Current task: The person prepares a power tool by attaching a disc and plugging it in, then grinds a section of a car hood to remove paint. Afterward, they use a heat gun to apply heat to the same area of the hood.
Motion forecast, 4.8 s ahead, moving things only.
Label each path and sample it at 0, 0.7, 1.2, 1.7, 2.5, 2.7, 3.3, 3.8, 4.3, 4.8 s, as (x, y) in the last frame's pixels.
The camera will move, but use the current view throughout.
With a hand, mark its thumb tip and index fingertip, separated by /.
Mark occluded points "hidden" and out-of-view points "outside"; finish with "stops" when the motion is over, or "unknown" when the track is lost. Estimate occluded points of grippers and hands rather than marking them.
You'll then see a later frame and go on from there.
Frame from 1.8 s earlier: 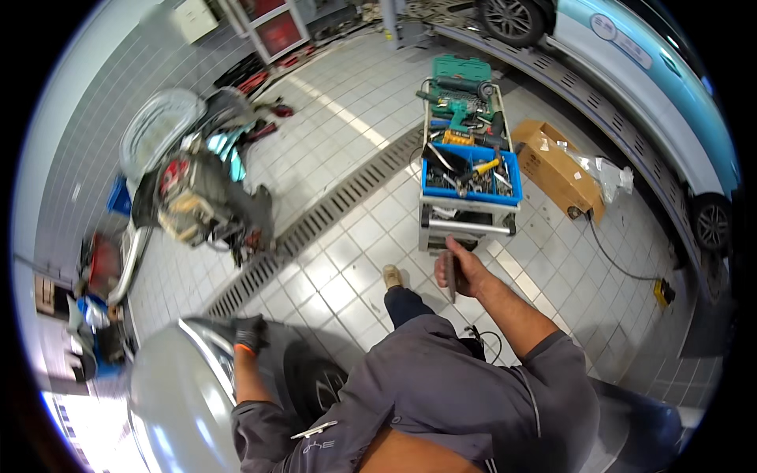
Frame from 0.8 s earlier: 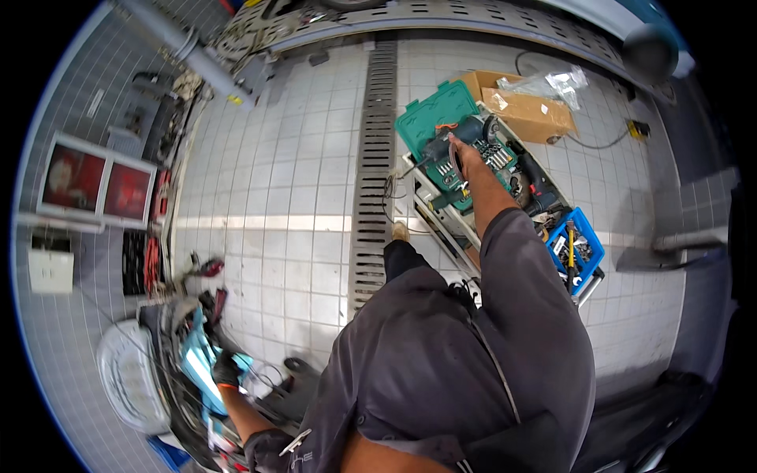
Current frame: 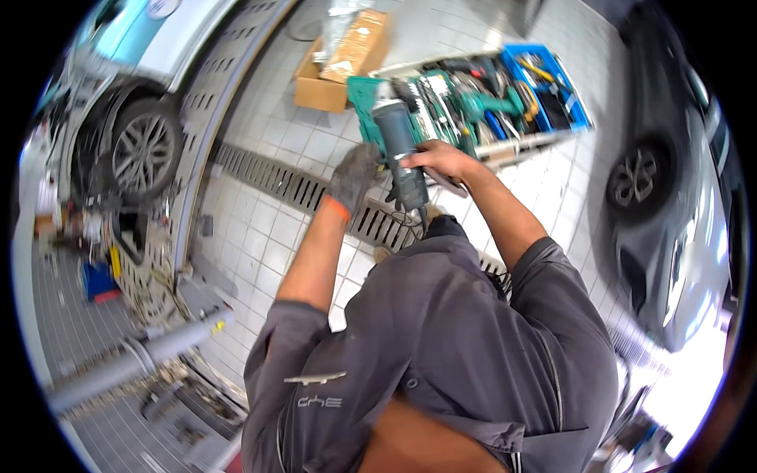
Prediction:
dark teal angle grinder: (397, 142) (407, 278) (435, 315) (381, 300) (393, 249) (391, 250) (346, 257) (342, 292) (395, 339) (450, 387)
reddish-brown flap disc: (446, 180) (477, 272) (488, 280) (426, 256) (381, 205) (383, 200) (381, 202) (396, 265) (461, 339) (505, 393)
small metal lock nut: hidden hidden hidden hidden hidden hidden (382, 199) (425, 279) (460, 348) (508, 401)
left hand: (384, 161)/(380, 150) (428, 275)/(430, 269) (466, 307)/(466, 295) (409, 286)/(418, 275) (397, 227)/(398, 227) (401, 226)/(398, 221) (371, 235)/(383, 229) (375, 293)/(389, 282) (430, 342)/(437, 336) (480, 392)/(480, 385)
right hand: (404, 163)/(409, 164) (498, 258)/(491, 257) (512, 272)/(513, 273) (468, 249)/(467, 254) (446, 135)/(447, 130) (443, 124)/(442, 120) (393, 215)/(389, 206) (399, 283)/(400, 277) (464, 358)/(466, 347) (509, 405)/(514, 402)

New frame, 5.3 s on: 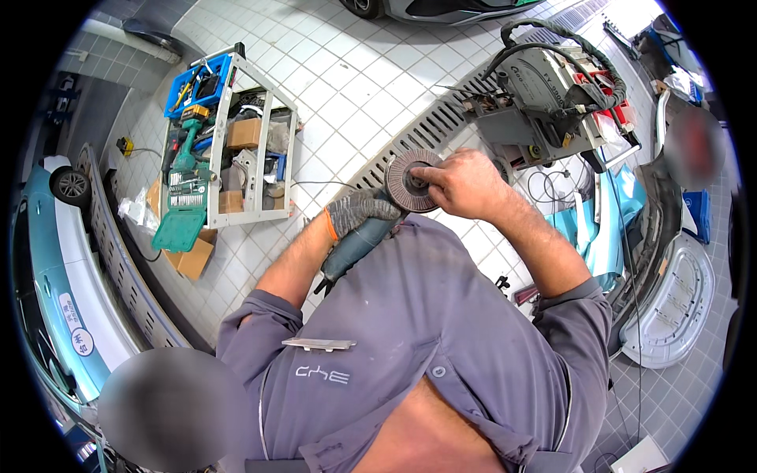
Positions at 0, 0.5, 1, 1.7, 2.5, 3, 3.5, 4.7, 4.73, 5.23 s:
dark teal angle grinder: (364, 238) (320, 224) (296, 214) (311, 221) (285, 229) (273, 230) (260, 230) (359, 68) (369, 68) (596, 62)
reddish-brown flap disc: (416, 180) (372, 169) (352, 172) (371, 195) (356, 196) (351, 185) (337, 192) (419, 39) (434, 39) (626, 56)
small metal lock nut: (416, 180) (370, 168) (354, 170) (371, 195) (357, 193) (353, 184) hidden (422, 41) (437, 41) (627, 55)
black grinder power cord with plug: (319, 182) (319, 182) (319, 182) (319, 182) (319, 182) hidden hidden hidden hidden (371, 130)
left hand: (397, 212)/(405, 208) (355, 197)/(367, 195) (323, 200)/(354, 168) (348, 180)/(374, 188) (329, 189)/(356, 188) (307, 209)/(340, 180) (299, 217)/(329, 180) (373, 33)/(381, 28) (378, 37)/(386, 33) (317, 130)/(308, 127)
right hand: (433, 185)/(434, 181) (388, 171)/(380, 159) (341, 149)/(356, 147) (388, 165)/(396, 180) (346, 152)/(359, 161) (359, 129)/(372, 135) (330, 148)/(361, 165) (335, 80)/(334, 82) (359, 65)/(355, 71) (589, 48)/(588, 59)

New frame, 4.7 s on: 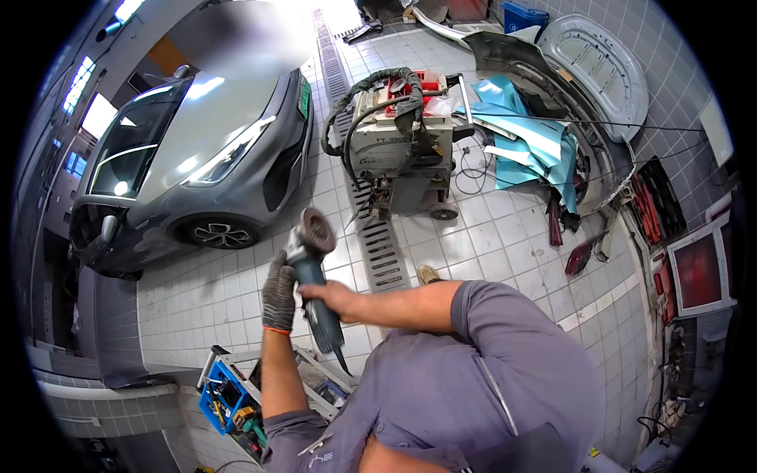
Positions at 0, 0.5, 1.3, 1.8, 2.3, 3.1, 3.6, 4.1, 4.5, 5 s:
dark teal angle grinder: (313, 290) (383, 90) (370, 100) stops
reddish-brown flap disc: (317, 229) (383, 55) hidden hidden hidden hidden hidden hidden hidden hidden
small metal lock nut: (319, 228) (383, 54) hidden hidden hidden hidden hidden hidden hidden hidden
black grinder power cord with plug: hidden (354, 279) (329, 177) (430, 180) (445, 108) (480, 70) (451, 111) (439, 113) (467, 109) (496, 181)
black extension cord with socket: (465, 151) (465, 151) (465, 151) (465, 151) (465, 151) (465, 151) (465, 151) (465, 151) (492, 132) (508, 126)
left hand: (295, 271)/(294, 260) (331, 347)/(324, 352) (316, 197)/(314, 196) (304, 213)/(303, 216) (428, 96)/(437, 101) (475, 65)/(469, 63) (463, 81)/(458, 79) (462, 88)/(457, 86) (464, 88)/(464, 83) (490, 148)/(485, 150)
right hand: (308, 296)/(309, 299) (370, 89)/(379, 93) (351, 156)/(350, 159) (600, 134)/(590, 137) (442, 141)/(453, 130) (494, 101)/(497, 119) (480, 188)/(483, 191) (474, 202)/(477, 207) (495, 185)/(494, 191) (529, 154)/(524, 160)

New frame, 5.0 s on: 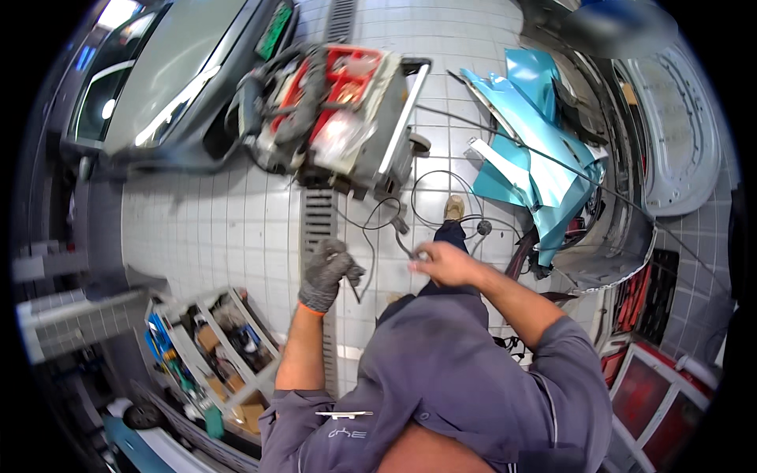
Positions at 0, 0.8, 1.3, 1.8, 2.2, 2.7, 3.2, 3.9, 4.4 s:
dark teal angle grinder: (250, 104) (250, 104) (250, 104) (250, 104) (250, 104) (268, 95) (211, 126) (156, 56) outside
reddish-brown flap disc: hidden hidden hidden hidden hidden hidden (222, 73) (157, 10) outside
small metal lock nut: hidden hidden hidden hidden hidden hidden (222, 71) (157, 8) hidden
black grinder power cord with plug: (358, 284) (303, 383) (284, 390) (258, 336) (215, 287) (173, 200) (187, 172) (167, 110) (245, 6)
black extension cord with socket: (400, 226) (303, 393) (275, 401) (248, 353) (189, 297) (186, 204) hidden hidden hidden
left hand: (351, 254)/(346, 251) (310, 396)/(300, 377) (284, 398)/(278, 385) (252, 362)/(238, 330) (194, 286)/(194, 286) (165, 194)/(164, 193) (176, 168)/(179, 163) (166, 91)/(160, 87) (175, 42)/(166, 49)
right hand: (418, 276)/(421, 267) (336, 376)/(334, 355) (308, 384)/(298, 362) (287, 341)/(294, 322) (246, 297)/(253, 274) (257, 108)/(280, 80) (216, 109)/(228, 108) (152, 49)/(177, 25) outside

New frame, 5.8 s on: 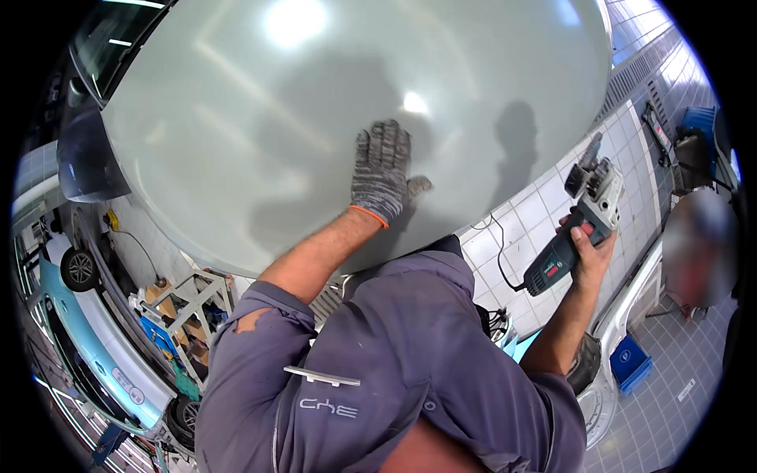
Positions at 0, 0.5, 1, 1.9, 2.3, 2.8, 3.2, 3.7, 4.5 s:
dark teal angle grinder: (574, 234) (559, 248) (545, 264) (527, 275) (512, 268) (449, 199) (442, 199) (453, 215) (429, 202)
reddish-brown flap disc: (588, 156) (571, 157) (552, 183) (526, 196) (498, 198) (416, 151) (408, 165) (420, 179) (399, 171)
black grinder power cord with plug: (500, 248) (474, 265) (476, 278) (472, 282) (477, 296) hidden hidden hidden hidden
left hand: (429, 183)/(406, 132) (429, 184)/(425, 131) (465, 191)/(477, 145) (430, 199)/(436, 148) (419, 229)/(429, 197) (439, 179)/(467, 190) (437, 183)/(461, 195) (447, 197)/(468, 206) (423, 208)/(444, 206)
right hand: (575, 230)/(590, 208) (555, 239)/(584, 209) (537, 261)/(565, 233) (526, 264)/(542, 236) (499, 256)/(525, 233) (439, 201)/(475, 175) (438, 211)/(472, 180) (450, 227)/(478, 195) (431, 217)/(457, 179)

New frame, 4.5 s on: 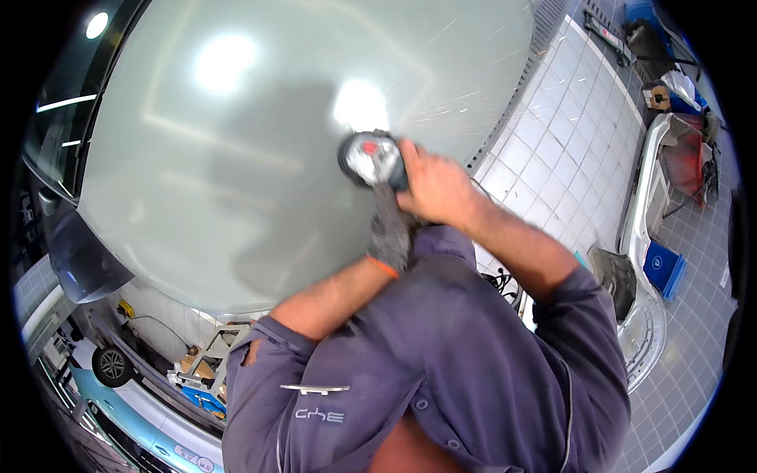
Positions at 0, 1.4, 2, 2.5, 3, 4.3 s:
dark teal angle grinder: (388, 169) (465, 188) (537, 177) (523, 157) (528, 169) (276, 89)
reddish-brown flap disc: (352, 154) (419, 159) (511, 113) (490, 90) (499, 101) (246, 109)
black grinder power cord with plug: hidden hidden (469, 223) (460, 222) (455, 227) hidden
left hand: (388, 179)/(412, 171) (445, 212)/(435, 212) (382, 186)/(376, 133) (415, 176)/(409, 122) (311, 151)/(282, 105) (161, 165)/(139, 173)
right hand: (399, 184)/(410, 139) (461, 202)/(478, 156) (527, 161)/(543, 143) (515, 143)/(528, 124) (520, 161)/(532, 134) (279, 109)/(271, 58)

